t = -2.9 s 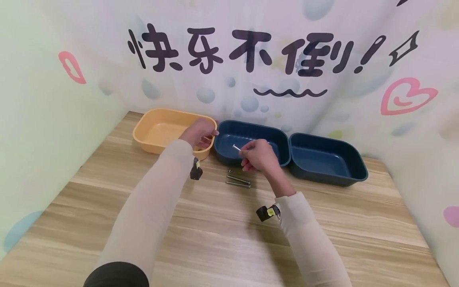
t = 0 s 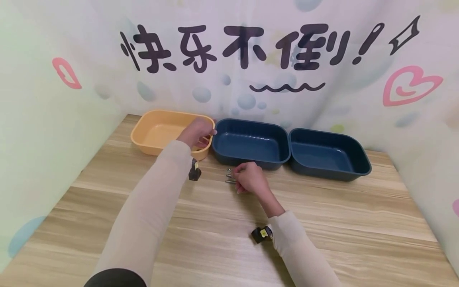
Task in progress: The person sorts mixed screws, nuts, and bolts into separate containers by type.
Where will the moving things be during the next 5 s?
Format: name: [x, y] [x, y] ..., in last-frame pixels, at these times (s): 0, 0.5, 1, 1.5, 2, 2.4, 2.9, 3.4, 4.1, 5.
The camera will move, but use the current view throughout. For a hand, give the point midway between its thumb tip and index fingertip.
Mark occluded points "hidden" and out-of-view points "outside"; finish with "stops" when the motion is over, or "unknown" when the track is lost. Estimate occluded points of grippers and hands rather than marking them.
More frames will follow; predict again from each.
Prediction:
medium silver bolt: [232, 177] [230, 177] [230, 175] [227, 168] [234, 145] [242, 135] [233, 153] stops
long silver bolt: [231, 183] [231, 183] [231, 183] [231, 183] [231, 183] [231, 183] [231, 183] [231, 183] [231, 183] [193, 209]
right hand: [232, 176] [232, 177] [232, 177] [230, 170] [236, 148] [243, 137] [250, 131] [240, 138] [213, 173] [202, 203]

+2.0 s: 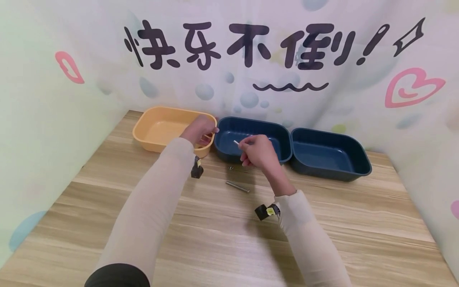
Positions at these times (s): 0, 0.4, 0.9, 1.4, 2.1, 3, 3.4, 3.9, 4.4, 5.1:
medium silver bolt: [237, 143] [246, 133] [236, 152] stops
long silver bolt: [237, 187] [237, 187] [237, 187] [237, 187] [237, 187] [199, 206] [199, 205] [200, 204] [203, 198] [216, 173]
right hand: [238, 147] [246, 136] [253, 129] [243, 136] [215, 171] [204, 201] [205, 202] [207, 200] [210, 193] [224, 170]

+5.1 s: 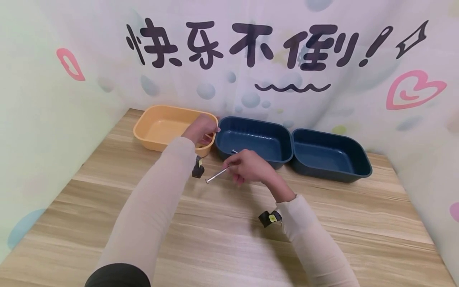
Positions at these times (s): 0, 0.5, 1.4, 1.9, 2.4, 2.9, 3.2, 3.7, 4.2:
long silver bolt: [219, 173] [233, 150] [247, 146] stops
left hand: [217, 128] [217, 128] [217, 127] [218, 127] [217, 129] [214, 128] [208, 118] [230, 116] [244, 171]
right hand: [226, 170] [239, 151] [251, 136] [251, 137] [258, 134] [279, 125] [299, 121] [341, 123] [360, 147]

